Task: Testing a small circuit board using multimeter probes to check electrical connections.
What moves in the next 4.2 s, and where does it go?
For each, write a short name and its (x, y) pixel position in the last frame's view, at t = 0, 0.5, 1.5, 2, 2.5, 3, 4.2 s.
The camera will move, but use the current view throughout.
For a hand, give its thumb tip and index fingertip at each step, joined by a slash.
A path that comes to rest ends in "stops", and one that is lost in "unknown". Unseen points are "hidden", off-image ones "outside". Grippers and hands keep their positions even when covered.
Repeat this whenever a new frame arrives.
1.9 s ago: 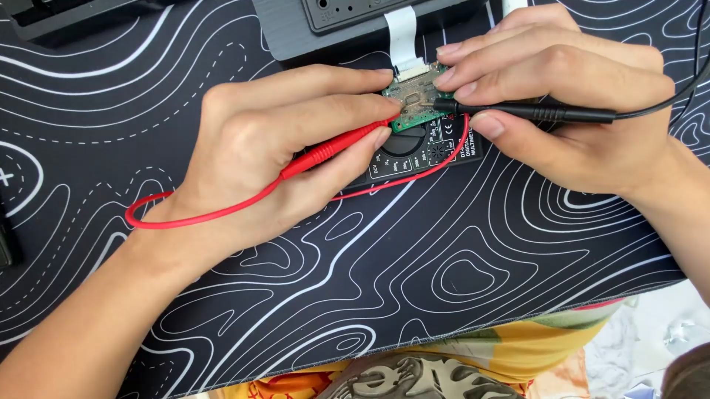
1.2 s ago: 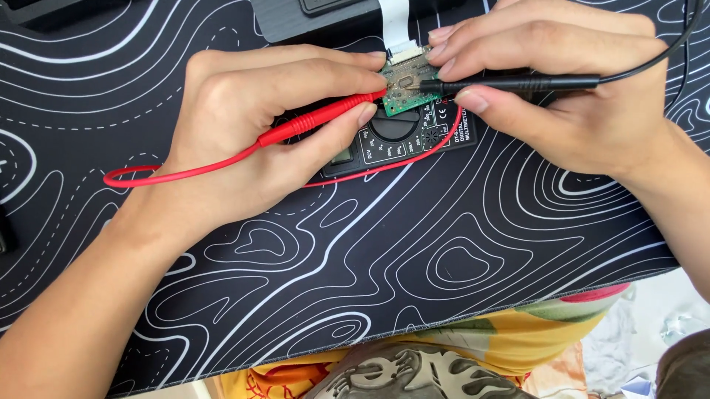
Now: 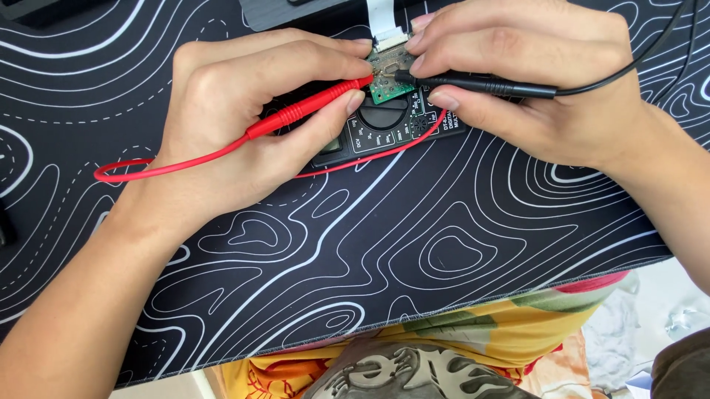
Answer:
red multimeter probe: (305, 107) (304, 109) (303, 109) (290, 96) (292, 99) (293, 103) (300, 110)
black multimeter probe: (479, 83) (473, 116) (483, 74) (483, 69) (489, 54) (492, 58) (521, 27)
left hand: (362, 88)/(366, 75) (360, 90)/(367, 76) (360, 100)/(369, 78) (350, 99)/(364, 76) (349, 98)/(364, 79) (354, 104)/(364, 78) (356, 100)/(365, 82)
right hand: (431, 91)/(423, 69) (429, 118)/(418, 102) (434, 79)/(428, 64) (432, 78)/(426, 62) (440, 62)/(434, 58) (439, 64)/(437, 58) (483, 24)/(478, 26)

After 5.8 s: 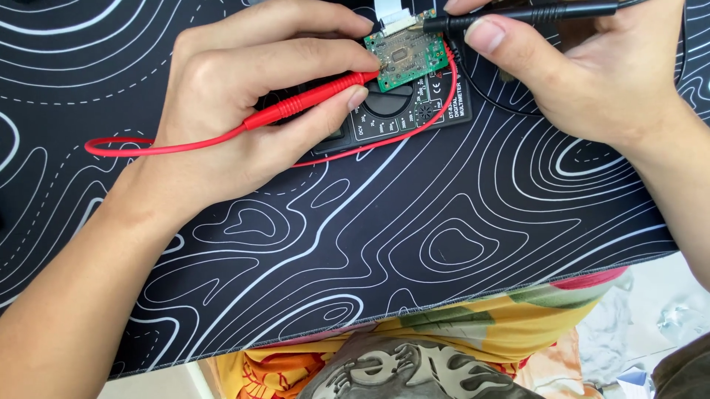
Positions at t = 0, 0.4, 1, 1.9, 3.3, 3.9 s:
red multimeter probe: (307, 100) (306, 97) (315, 97) (331, 98) (339, 94) (332, 109)
black multimeter probe: hidden hidden (525, 8) (515, 6) (513, 20) (502, 40)
left hand: (361, 83)/(377, 62) (363, 79)/(376, 60) (368, 82)/(387, 58) (378, 90)/(398, 60) (380, 84)/(407, 52) (379, 91)/(398, 57)

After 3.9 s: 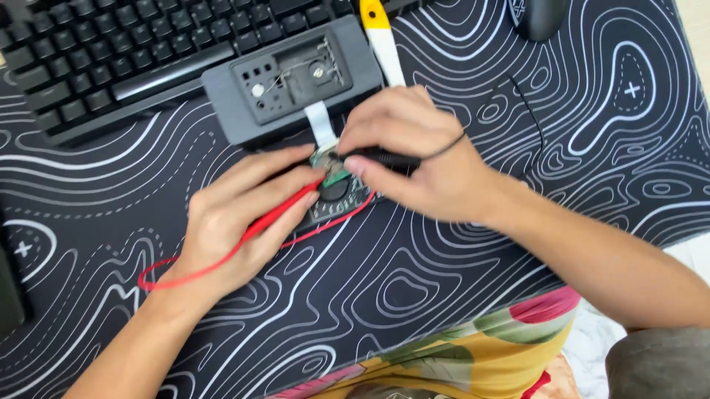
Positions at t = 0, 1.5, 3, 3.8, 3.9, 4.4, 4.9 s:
black multimeter probe: (384, 157) (406, 144) (407, 154) (414, 156) (412, 159) (413, 158) (407, 164)
small green circuit board: (331, 166) (330, 168) (342, 174) (348, 175) stops
left hand: (311, 194)/(322, 172) (309, 192)/(321, 174) (315, 199)/(328, 183) (321, 202)/(332, 183) stops
right hand: (347, 161)/(340, 148) (372, 147)/(370, 140) (371, 167)/(361, 154) (380, 174)/(363, 157) (379, 174)/(362, 158) (380, 172)/(365, 161) (376, 180)/(360, 165)

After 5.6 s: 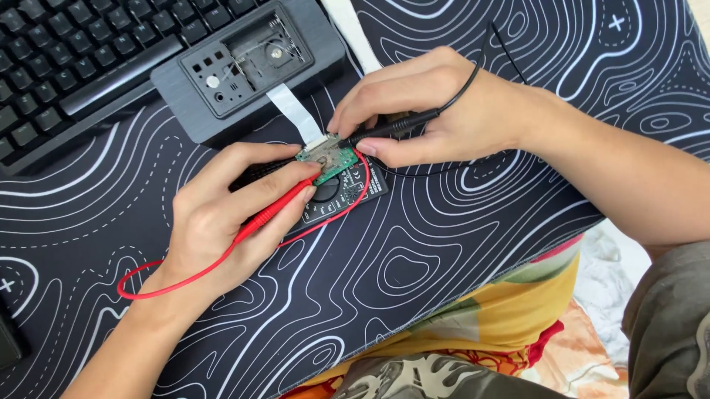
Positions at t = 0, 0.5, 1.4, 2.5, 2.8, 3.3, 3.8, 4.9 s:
red multimeter probe: (274, 208) (271, 209) (271, 209) (268, 210) (268, 210) (266, 208) (262, 207) (257, 204)
right hand: (360, 152)/(340, 135) (360, 153)/(340, 139) (358, 149)/(336, 136) (356, 149)/(334, 134) (360, 145)/(343, 130) (360, 166)/(339, 148) (360, 166)/(338, 149) (357, 155)/(337, 139)

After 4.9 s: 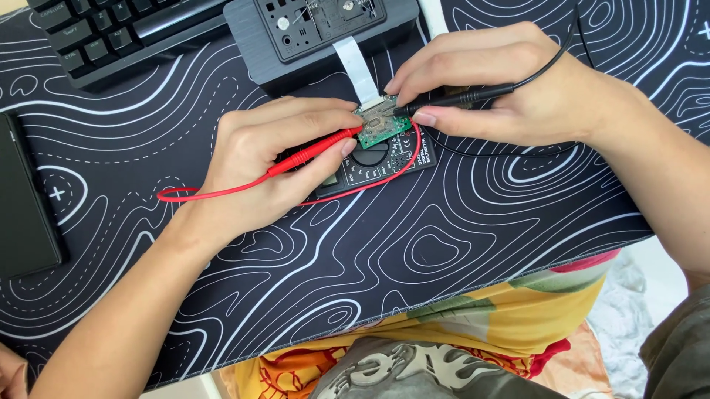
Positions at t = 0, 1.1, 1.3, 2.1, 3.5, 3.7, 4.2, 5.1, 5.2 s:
red multimeter probe: (312, 152) (317, 136) (312, 136) (308, 135) (329, 149) stops
black multimeter probe: (457, 99) (461, 88) (461, 87) (459, 87) hidden hidden hidden outside outside
left hand: (350, 140)/(361, 124) (341, 139)/(359, 136) (333, 139)/(346, 152) (333, 138)/(351, 141) (359, 148)/(371, 130) stops
right hand: (419, 119)/(401, 101) (418, 104)/(407, 89) stops

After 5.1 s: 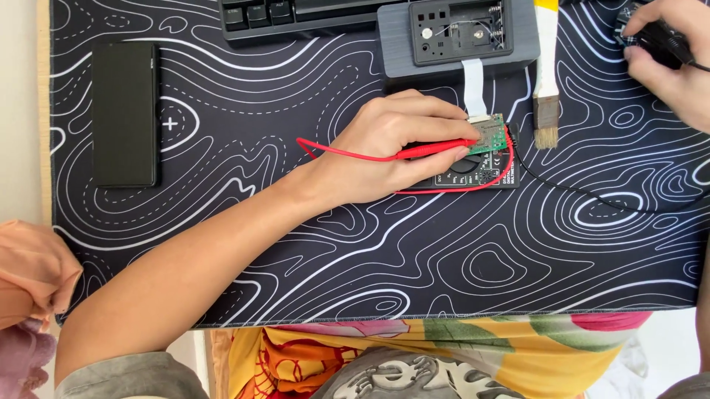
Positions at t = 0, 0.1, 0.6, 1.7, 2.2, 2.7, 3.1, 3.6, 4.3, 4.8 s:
red multimeter probe: (434, 149) (433, 149) (434, 151) (432, 149) (432, 150) (428, 155) (429, 159) stops
black multimeter probe: (666, 51) (667, 48) (689, 31) (681, 58) (633, 87) (563, 129) stops
black computer mouse: (679, 39) (678, 37) (700, 62) (683, 92) outside stops
right hand: (629, 47)/(630, 30) (629, 44)/(626, 29) (657, 41)/(662, 26) (646, 62)/(664, 51) (709, 76)/(623, 74) (519, 139)/(519, 128) stops

